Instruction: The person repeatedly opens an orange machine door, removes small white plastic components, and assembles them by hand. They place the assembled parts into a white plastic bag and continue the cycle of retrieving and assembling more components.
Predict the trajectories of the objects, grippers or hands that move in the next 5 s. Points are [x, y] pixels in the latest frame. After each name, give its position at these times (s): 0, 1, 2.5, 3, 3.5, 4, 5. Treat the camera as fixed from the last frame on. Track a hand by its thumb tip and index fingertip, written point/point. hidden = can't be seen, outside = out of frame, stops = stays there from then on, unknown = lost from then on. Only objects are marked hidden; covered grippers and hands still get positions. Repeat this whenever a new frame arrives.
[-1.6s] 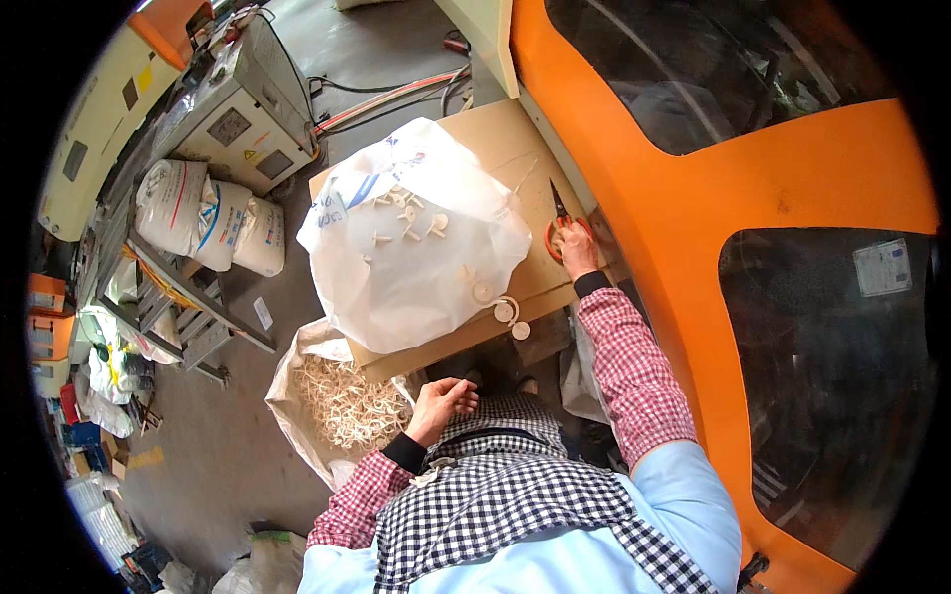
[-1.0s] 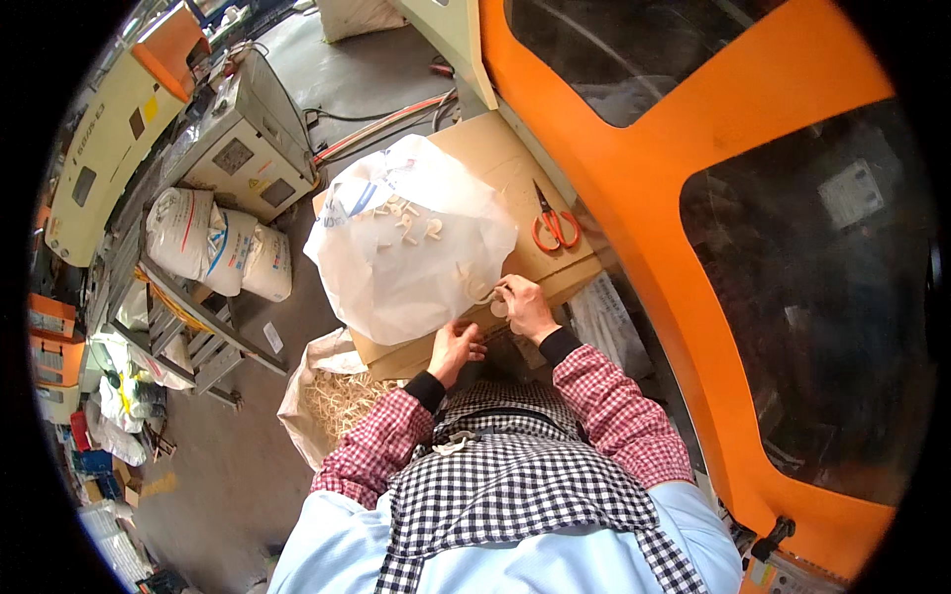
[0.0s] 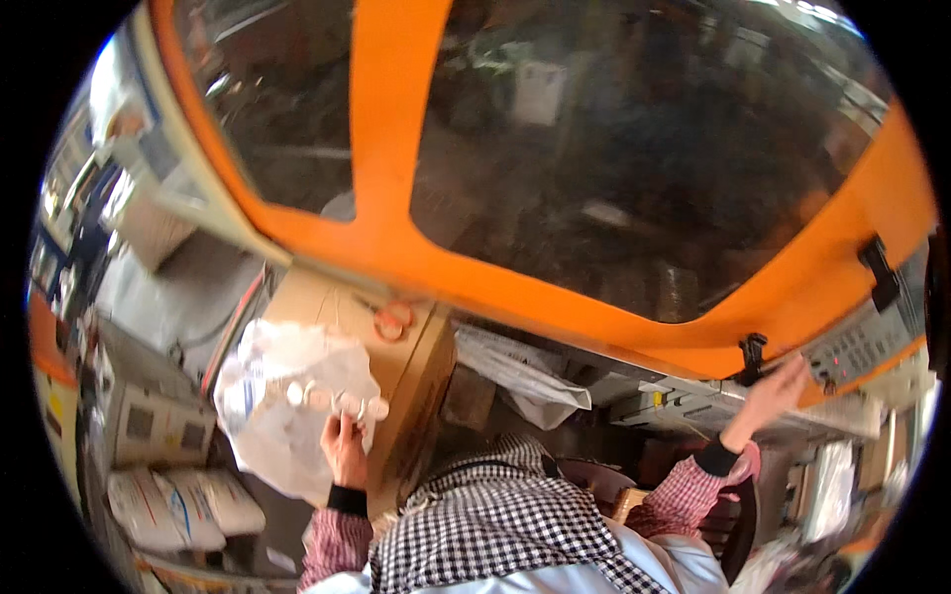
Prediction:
white plastic sprue with discs: [336, 401] [497, 313] [342, 357] [345, 463] [354, 485] [342, 489] [348, 478]
white plastic sprue with discs: hidden hidden [598, 159] [358, 386] [349, 419] stops
orange sliding machine door: [565, 171] [450, 41] [440, 136] stops
left hand: [344, 413]/[351, 420] [507, 311]/[509, 274] [359, 360]/[362, 340] [356, 473]/[363, 463] [371, 490]/[378, 484] [359, 495]/[364, 492] [366, 489]/[371, 488]
right hand: [795, 355]/[803, 354] [687, 272]/[676, 266] [633, 171]/[620, 177] [385, 375]/[387, 373] [407, 464]/[385, 462] [380, 460]/[388, 468] [381, 474]/[369, 472]

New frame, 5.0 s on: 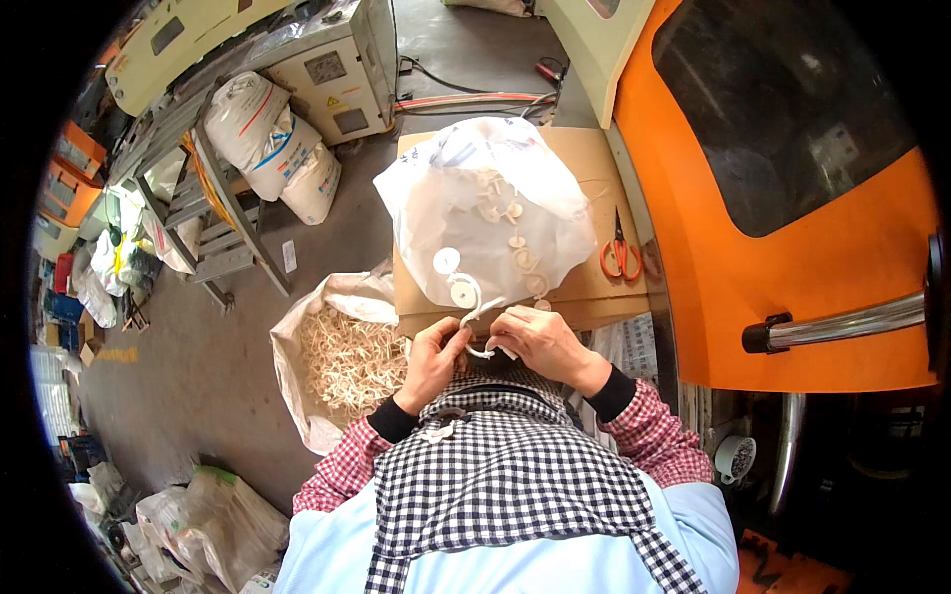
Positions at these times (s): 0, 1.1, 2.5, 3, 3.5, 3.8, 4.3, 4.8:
white plastic sprue with discs: [471, 309] [457, 289] [437, 323] [451, 311] [440, 331] [458, 360] hidden hidden
left hand: [468, 333]/[471, 336] [447, 312]/[448, 308] [450, 333]/[458, 340] [457, 321]/[473, 320] [440, 326]/[452, 325] [434, 373]/[431, 361] [329, 338]/[320, 352] [591, 398]/[582, 388]
right hand: [499, 342]/[494, 328] [482, 226]/[481, 212] [495, 324]/[490, 332] [493, 281]/[478, 268] [459, 337]/[452, 342] [459, 324]/[470, 341] [497, 263]/[498, 257] [727, 454]/[731, 448]

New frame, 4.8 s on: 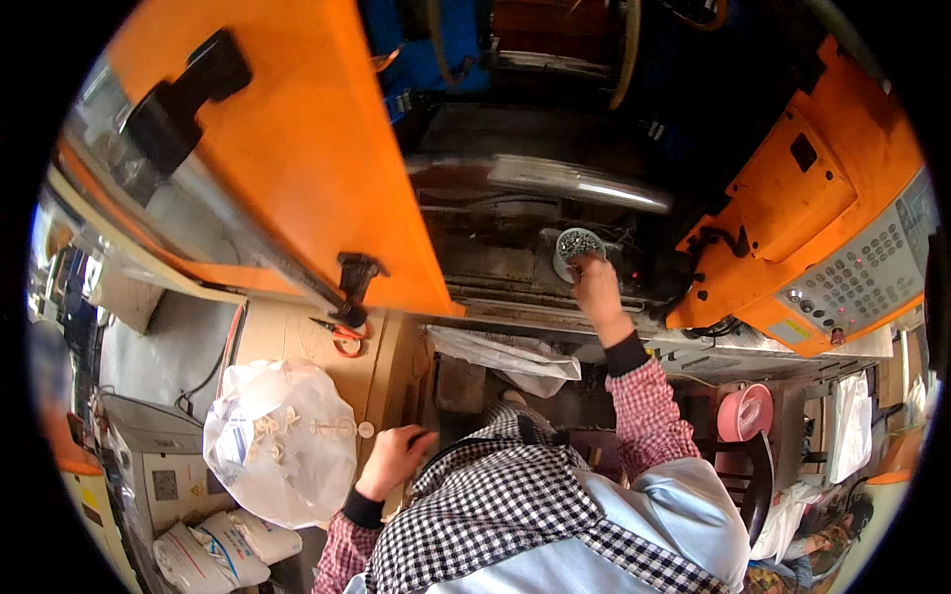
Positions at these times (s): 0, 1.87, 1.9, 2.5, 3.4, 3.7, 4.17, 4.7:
handful of small metal inserts: hidden [530, 280] [528, 280] [515, 294] hidden hidden [494, 258] [498, 247]
left hand: [433, 438]/[426, 438] [530, 260]/[541, 258] [531, 264]/[541, 260] [520, 265]/[531, 276] [500, 276]/[514, 282] [495, 279]/[507, 291] [487, 231]/[502, 246] [493, 220]/[508, 227]
right hand: [573, 271]/[570, 264] [575, 265]/[574, 259] [577, 264]/[574, 258] [510, 64]/[511, 61] [490, 44]/[498, 38] [490, 53]/[493, 39] [503, 220]/[503, 209] [519, 170]/[515, 166]

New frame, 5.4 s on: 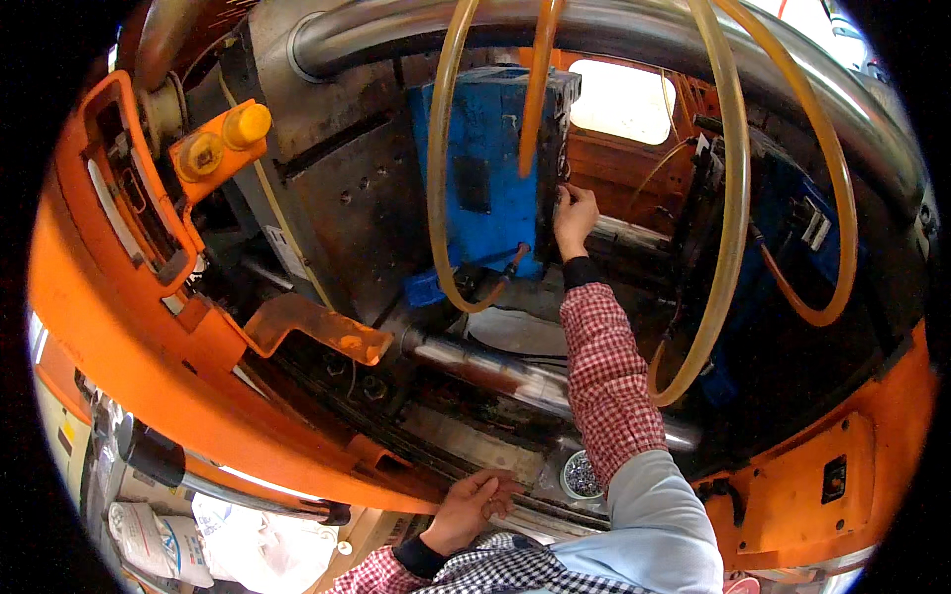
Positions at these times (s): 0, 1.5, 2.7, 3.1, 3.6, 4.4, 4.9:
handful of small metal inserts: hidden hidden [481, 479] [510, 483] [487, 496] hidden hidden
left hand: [495, 478]/[513, 477] [496, 477]/[519, 489] [470, 458]/[496, 456] [485, 450]/[519, 454] [477, 471]/[507, 471] [467, 477]/[496, 476] [475, 476]/[502, 479]
right hand: [564, 189]/[570, 186] [575, 171]/[577, 167] [491, 420]/[496, 411] [510, 471]/[507, 462] [585, 201]/[586, 196] [570, 132]/[587, 117] [569, 159]/[589, 119]

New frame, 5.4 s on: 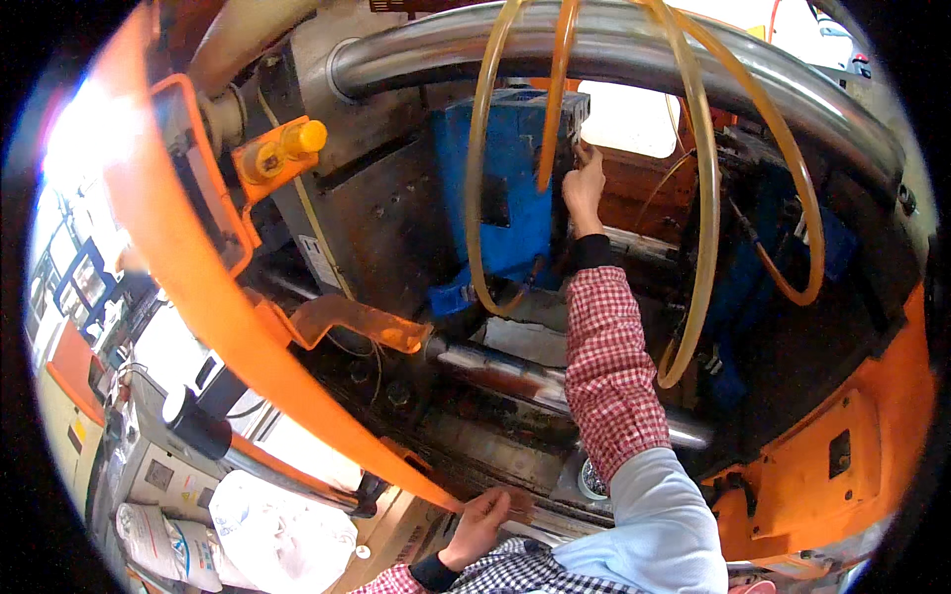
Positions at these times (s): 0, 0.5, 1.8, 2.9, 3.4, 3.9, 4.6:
white plastic sprue with discs: hidden hidden hidden [320, 563] [298, 584] [305, 586] [318, 592]
orange sliding machine door: [208, 319] [260, 258] [369, 399] stops
left hand: [509, 499]/[522, 497] [351, 461]/[352, 455] outside/[784, 591] [318, 592]/[324, 581] [309, 590]/[313, 584] outside/[311, 591] outside/[300, 591]
right hand: [580, 172]/[599, 144] [520, 466]/[513, 448] [524, 573]/[531, 566] [322, 538]/[321, 548] outside/[321, 586] [321, 565]/[337, 571] [312, 559]/[321, 571]

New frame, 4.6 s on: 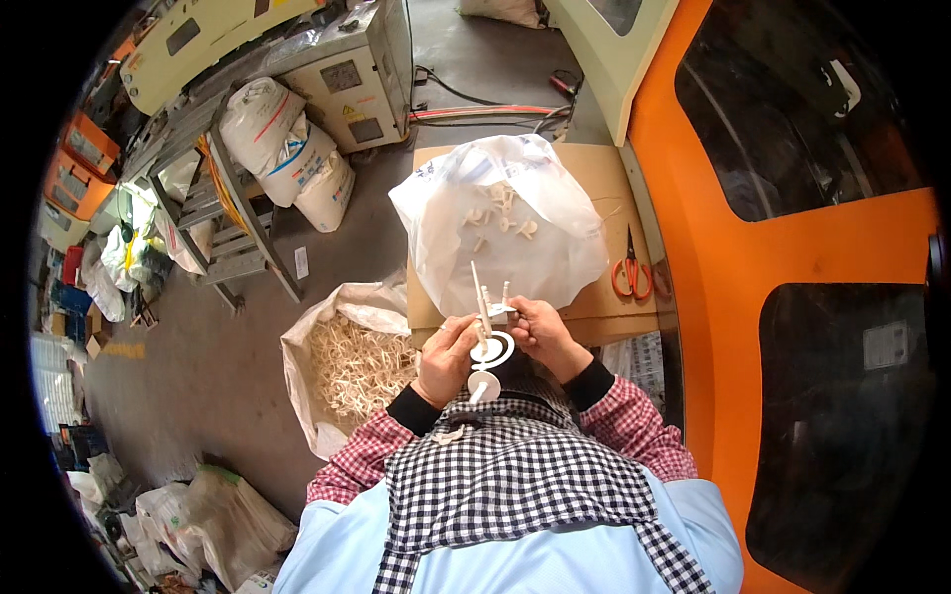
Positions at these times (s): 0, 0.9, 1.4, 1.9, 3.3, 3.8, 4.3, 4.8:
white plastic sprue with discs: [487, 334] [453, 298] [454, 294] [481, 304] [485, 305] [478, 291] [462, 292] [467, 288]
left hand: [479, 340]/[480, 322] [467, 308]/[475, 302] [469, 314]/[470, 312] [490, 324]/[501, 323] [495, 320]/[503, 326] [473, 305]/[473, 300] [471, 301]/[479, 309] [462, 309]/[468, 301]
right hand: [512, 295]/[509, 314] [516, 316]/[515, 304] [502, 277]/[501, 264] [513, 339]/[497, 318] [514, 343]/[506, 331] [497, 299]/[495, 314] [497, 338]/[496, 319] [521, 242]/[526, 225]

